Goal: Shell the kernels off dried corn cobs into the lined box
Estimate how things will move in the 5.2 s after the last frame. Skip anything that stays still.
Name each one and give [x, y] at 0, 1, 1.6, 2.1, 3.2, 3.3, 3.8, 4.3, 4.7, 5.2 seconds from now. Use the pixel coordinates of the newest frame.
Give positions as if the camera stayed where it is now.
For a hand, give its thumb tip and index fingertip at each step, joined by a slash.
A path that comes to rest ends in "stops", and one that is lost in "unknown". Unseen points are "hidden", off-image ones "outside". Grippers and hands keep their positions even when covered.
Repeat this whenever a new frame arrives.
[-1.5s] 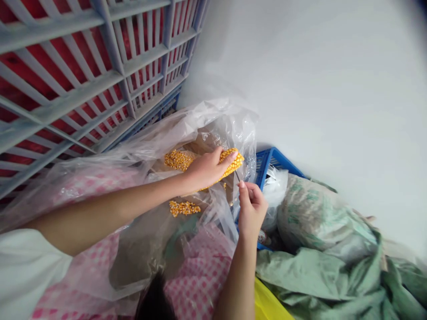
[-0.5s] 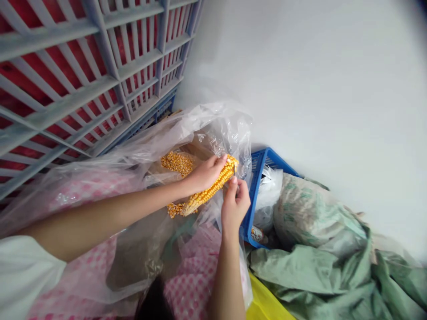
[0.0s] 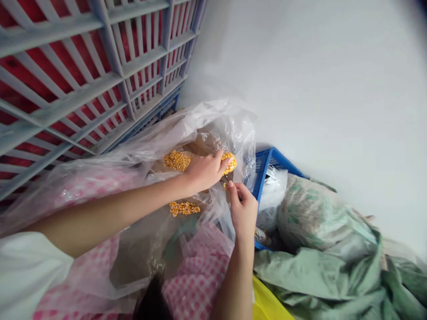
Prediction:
dried yellow corn cob: [218, 170] [213, 174] [207, 186] [206, 185] [215, 181] [216, 181] [217, 180] [217, 182] stops
thin dark metal prying tool: [228, 180] [234, 181] [229, 186] [225, 184] [233, 178] [234, 177] [249, 179] [250, 176] [245, 177] hidden
left hand: [230, 161]/[220, 160] [226, 146]/[228, 157] [227, 158]/[222, 169] [224, 160]/[217, 169] [240, 168]/[226, 162] [240, 166]/[226, 162] [243, 166]/[230, 162] [240, 163]/[228, 163] [240, 155]/[235, 165] [244, 160]/[233, 159]
right hand: [231, 185]/[226, 194] [237, 185]/[233, 196] [233, 192]/[232, 205] [227, 189]/[223, 200] [234, 183]/[229, 193] [235, 182]/[229, 192] [250, 184]/[240, 193] [254, 181]/[243, 190] [248, 178]/[239, 187] [233, 177]/[231, 182]

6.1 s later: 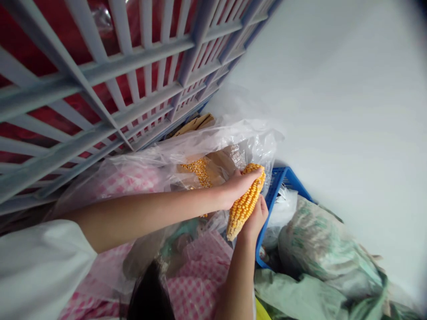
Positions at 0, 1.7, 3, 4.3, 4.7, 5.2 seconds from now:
dried yellow corn cob: [246, 200] [241, 195] [247, 194] [244, 195] [238, 193] [245, 190]
thin dark metal prying tool: hidden hidden hidden [259, 193] [256, 193] [249, 206]
left hand: [266, 170]/[254, 177] [259, 171]/[247, 174] [260, 165]/[251, 170] [269, 179]/[256, 176] [265, 170]/[253, 175] [261, 196]/[251, 176]
right hand: [256, 194]/[250, 199] [251, 191]/[246, 197] [246, 195]/[244, 194] [262, 197]/[249, 200] [262, 200]/[251, 203] [250, 205]/[248, 215]

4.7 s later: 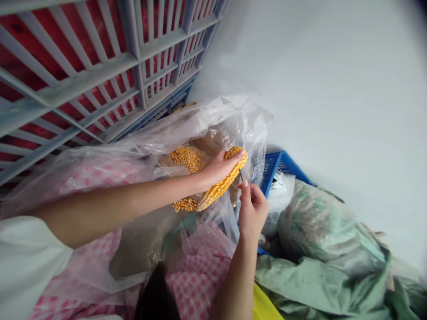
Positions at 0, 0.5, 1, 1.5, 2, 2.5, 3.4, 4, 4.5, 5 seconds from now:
dried yellow corn cob: [223, 180] [230, 176] [226, 163] [220, 191] [235, 165] [234, 169] [217, 171] [217, 171] [211, 164] [215, 167]
thin dark metal prying tool: [242, 178] [235, 192] [232, 185] [241, 185] [240, 183] [234, 188] [238, 180] [240, 175] [245, 175] [245, 174]
left hand: [247, 151]/[239, 160] [247, 180]/[237, 161] [245, 161]/[230, 160] [246, 157]/[240, 176] [246, 154]/[236, 159] [246, 168]/[236, 161] [246, 159]/[229, 156] [245, 151]/[230, 153] [239, 142]/[218, 152] [243, 143]/[232, 158]
right hand: [247, 183]/[238, 189] [236, 190]/[236, 202] [233, 184]/[231, 195] [242, 186]/[238, 198] [242, 183]/[239, 197] [235, 187]/[234, 200] unknown

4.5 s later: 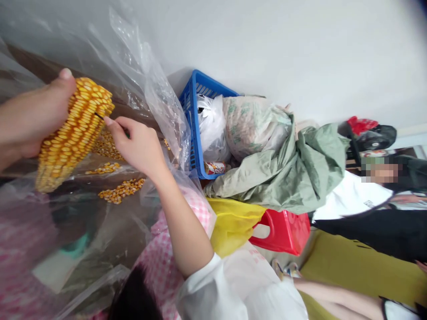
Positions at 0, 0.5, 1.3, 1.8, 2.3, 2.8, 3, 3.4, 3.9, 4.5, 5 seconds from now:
dried yellow corn cob: [75, 133] [79, 133] [83, 143] [58, 124] [69, 113] [84, 147] [84, 146] [48, 112] [81, 134] [85, 145] [80, 150]
thin dark metal prying tool: [102, 118] [104, 117] [102, 117] [102, 118] [101, 119] [101, 121] [99, 117] [103, 127] [108, 138] [102, 128] [98, 125]
left hand: [71, 73]/[82, 111] [69, 70]/[107, 110] [66, 77]/[109, 116] [20, 50]/[68, 91] [71, 87]/[80, 98] [62, 84]/[92, 109] [59, 78]/[103, 104] [24, 60]/[64, 88] [101, 117]/[96, 118] [77, 96]/[93, 114] [61, 83]/[98, 111]
right hand: [99, 115]/[112, 141] [105, 116]/[115, 140] [102, 115]/[123, 143] [109, 111]/[129, 141] [104, 118]/[123, 146] [106, 122]/[125, 148] [104, 123]/[128, 146] [101, 119]/[126, 146] [108, 137]/[128, 155] [102, 130]/[121, 153] [100, 132]/[125, 152]

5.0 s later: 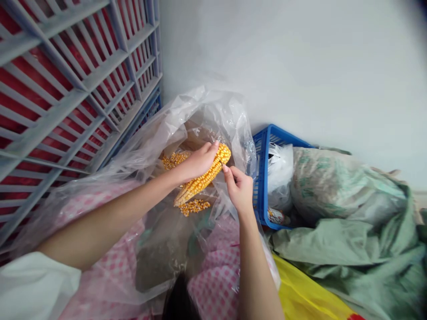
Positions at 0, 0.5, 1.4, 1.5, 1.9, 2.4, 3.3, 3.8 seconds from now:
dried yellow corn cob: [205, 175] [205, 170] [206, 159] [207, 158] [208, 167] [206, 178] [206, 165] [209, 160]
thin dark metal prying tool: [223, 164] [223, 162] [227, 157] [226, 158] [224, 171] [227, 164] [230, 158] [229, 159]
right hand: [224, 169]/[230, 184] [226, 167]/[230, 183] [230, 160]/[231, 178] [228, 161]/[230, 179] [225, 169]/[230, 185] [229, 168]/[233, 184] [233, 161]/[235, 180] [232, 162]/[235, 180]

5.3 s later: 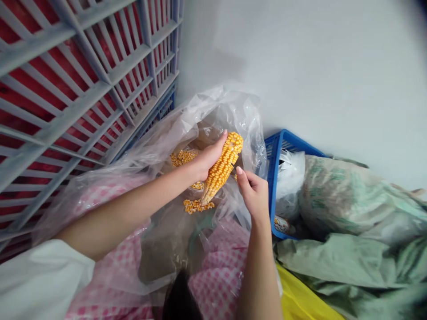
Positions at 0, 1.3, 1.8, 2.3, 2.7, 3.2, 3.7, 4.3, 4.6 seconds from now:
dried yellow corn cob: [222, 167] [222, 158] [224, 154] [221, 158] [219, 161] [218, 164] stops
thin dark metal prying tool: [234, 166] [225, 174] [227, 169] [229, 163] [228, 167] [226, 171] [228, 169] [233, 166] [234, 169]
left hand: [227, 130]/[238, 155] [231, 143]/[223, 152] [224, 138]/[226, 141] unknown
right hand: [238, 172]/[244, 189] [227, 176]/[228, 193] [233, 170]/[227, 188] [233, 167]/[235, 186] [231, 171]/[238, 190] [229, 173]/[230, 193] [229, 174]/[228, 191] [237, 169]/[240, 188] [237, 170]/[241, 190]

